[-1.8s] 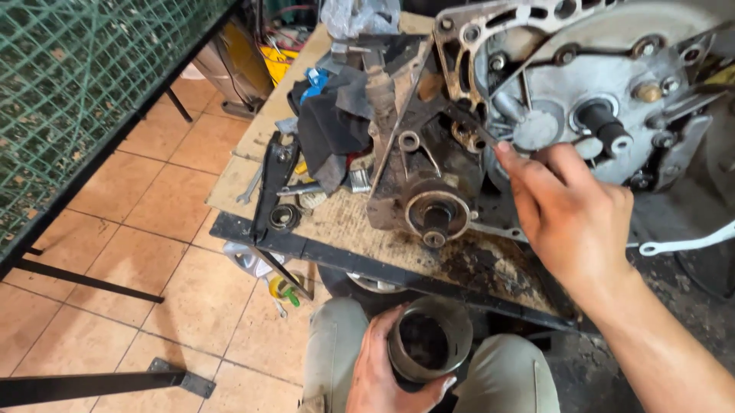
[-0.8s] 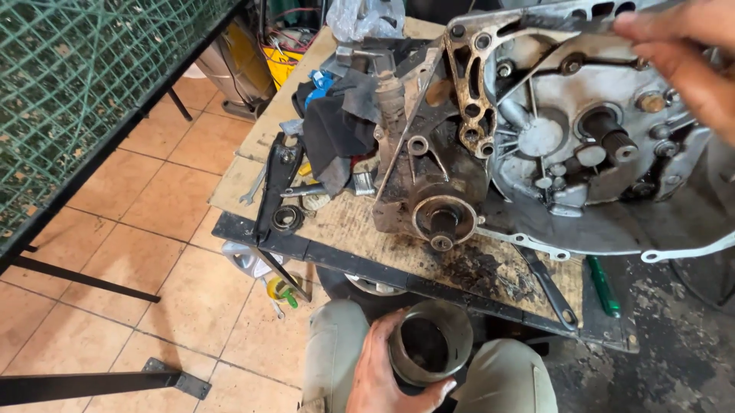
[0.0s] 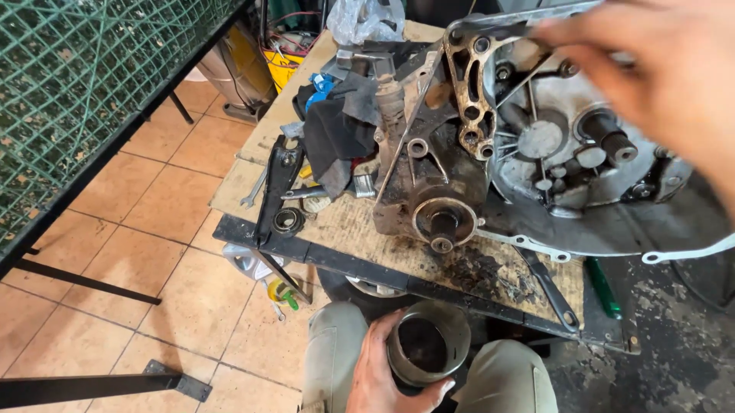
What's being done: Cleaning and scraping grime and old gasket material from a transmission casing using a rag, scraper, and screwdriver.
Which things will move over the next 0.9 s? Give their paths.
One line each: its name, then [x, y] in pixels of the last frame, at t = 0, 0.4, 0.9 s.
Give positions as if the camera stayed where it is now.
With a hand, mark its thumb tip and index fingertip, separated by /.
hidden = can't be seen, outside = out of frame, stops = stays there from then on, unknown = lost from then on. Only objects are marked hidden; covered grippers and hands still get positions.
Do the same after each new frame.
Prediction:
small black wire brush: [514, 32] [478, 32] [485, 30]
right hand: [561, 42]/[547, 20] [515, 48]/[513, 32] [526, 44]/[518, 32]

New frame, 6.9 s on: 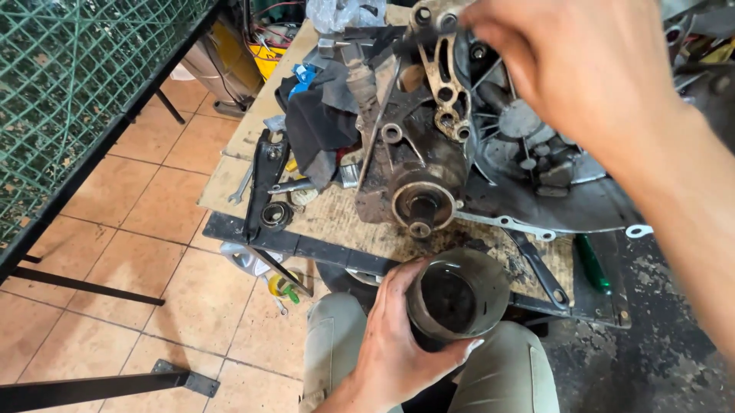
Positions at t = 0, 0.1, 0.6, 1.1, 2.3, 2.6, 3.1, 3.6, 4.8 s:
small black wire brush: [446, 28] [475, 89] [492, 113] [505, 87] [494, 90] [487, 87] [477, 93] [483, 97] [487, 52]
right hand: [491, 38]/[485, 37] [494, 88]/[491, 78] [509, 106]/[506, 83] [526, 85]/[525, 69] [518, 91]/[511, 73] [521, 92]/[502, 85] [516, 93]/[499, 92] [516, 99]/[502, 95] [521, 28]/[514, 18]

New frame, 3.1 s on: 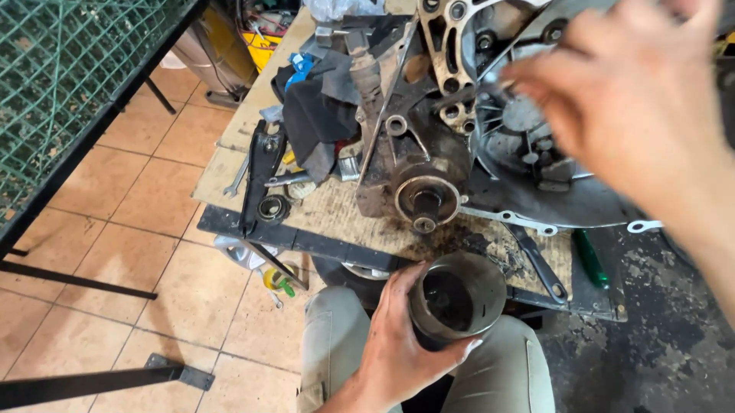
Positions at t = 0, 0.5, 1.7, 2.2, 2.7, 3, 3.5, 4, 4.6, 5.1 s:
small black wire brush: [485, 88] [491, 91] [495, 45] [468, 47] [459, 11] [496, 74] [490, 150] [500, 140] [503, 195] [497, 178]
cut plastic cup of dark solvent: [456, 299] [451, 299] [451, 301] [448, 298] [447, 302] [449, 302] [441, 300] [435, 305] [433, 303] [435, 297]
left hand: [471, 340]/[425, 265] [470, 338]/[422, 263] [467, 339]/[420, 264] [466, 339]/[420, 264] [464, 340]/[412, 264] [463, 341]/[418, 266] [454, 340]/[405, 268] [450, 341]/[396, 270] stops
right hand: [525, 88]/[507, 87] [525, 95]/[510, 90] [532, 21]/[525, 11] [505, 27]/[499, 17] [502, 10]/[505, 10] [521, 78]/[518, 61] [517, 169]/[506, 154] [520, 160]/[507, 143] [521, 213]/[516, 197] [506, 201]/[503, 185]

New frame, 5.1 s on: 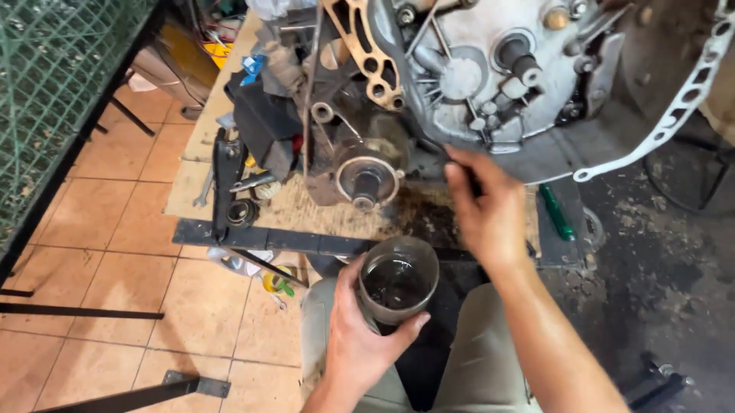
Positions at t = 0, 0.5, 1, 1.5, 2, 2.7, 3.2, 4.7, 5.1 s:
small black wire brush: [448, 157] [443, 189] [436, 185] [432, 229] [438, 231] [435, 225] [435, 225] [339, 235] [334, 226]
cut plastic cup of dark solvent: [397, 282] [397, 283] [378, 282] [367, 286] [297, 243] [286, 195] stops
black-handled scraper: [501, 236] [501, 236] [501, 236] [501, 236] [501, 236] [500, 232] [519, 251] [487, 270] [474, 272]
left hand: [422, 322]/[363, 263] [421, 321]/[364, 265] [405, 318]/[345, 267] [394, 315]/[335, 268] [331, 263]/[264, 235] [320, 217]/[247, 195] [385, 282]/[363, 253] [342, 269]/[347, 257] [349, 279]/[348, 250]
right hand: [454, 179]/[452, 164] [452, 211]/[452, 196] [442, 216]/[444, 206] [441, 249]/[443, 237] [454, 243]/[442, 228] [512, 246]/[516, 232] [524, 267]/[524, 251] [515, 295]/[521, 275] [482, 320]/[493, 286]

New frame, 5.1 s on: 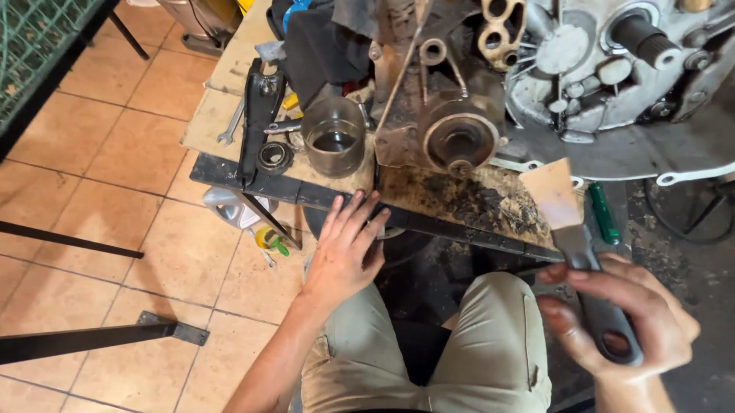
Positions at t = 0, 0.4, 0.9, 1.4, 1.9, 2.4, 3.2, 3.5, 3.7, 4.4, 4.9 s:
black-handled scraper: [578, 255] [508, 216] [490, 238] [489, 231] [459, 235] [417, 226] [455, 244] [472, 236] [443, 227] [415, 227] [403, 219]
left hand: [379, 242]/[387, 211] [436, 322]/[438, 302] [449, 346]/[452, 336] [447, 342]/[449, 332] [445, 340]/[450, 332] [446, 342]/[447, 328] [445, 339]/[448, 331] [444, 340]/[448, 332] [444, 339]/[447, 331] [444, 340]/[445, 329] [438, 350]/[439, 328]
right hand: [555, 306]/[575, 272] [485, 259]/[512, 247] [460, 279]/[489, 247] [471, 267]/[491, 251] [463, 250]/[472, 260] [428, 237]/[432, 258] [434, 269]/[452, 281] [443, 263]/[466, 279] [421, 255]/[442, 268] [404, 254]/[416, 263] [410, 257]/[407, 231]

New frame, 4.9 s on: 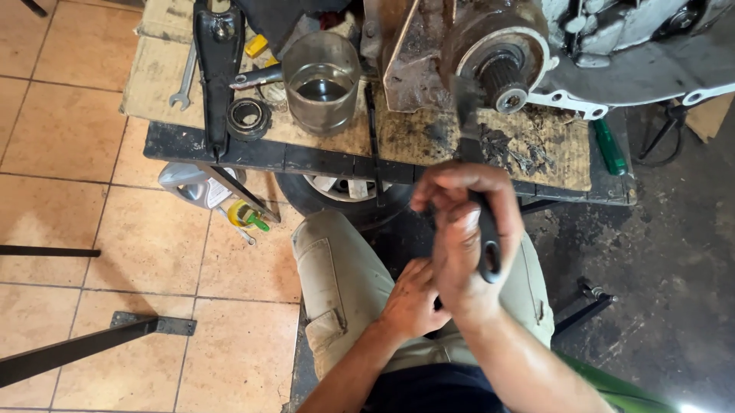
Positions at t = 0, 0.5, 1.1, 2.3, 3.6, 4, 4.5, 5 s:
black-handled scraper: [472, 166] [494, 192] [520, 180] [500, 172] [522, 176] [537, 172] [540, 163] [566, 156]
left hand: [449, 302]/[448, 281] [458, 293]/[459, 278] [456, 295]/[455, 282] [458, 297]/[456, 281] [460, 294]/[463, 285] stops
right hand: [463, 214]/[445, 183] [474, 246]/[459, 208] [580, 203]/[500, 172] [522, 218]/[483, 180] [516, 205]/[493, 172] [519, 188]/[504, 170] [516, 179]/[505, 162] [538, 163]/[520, 157]

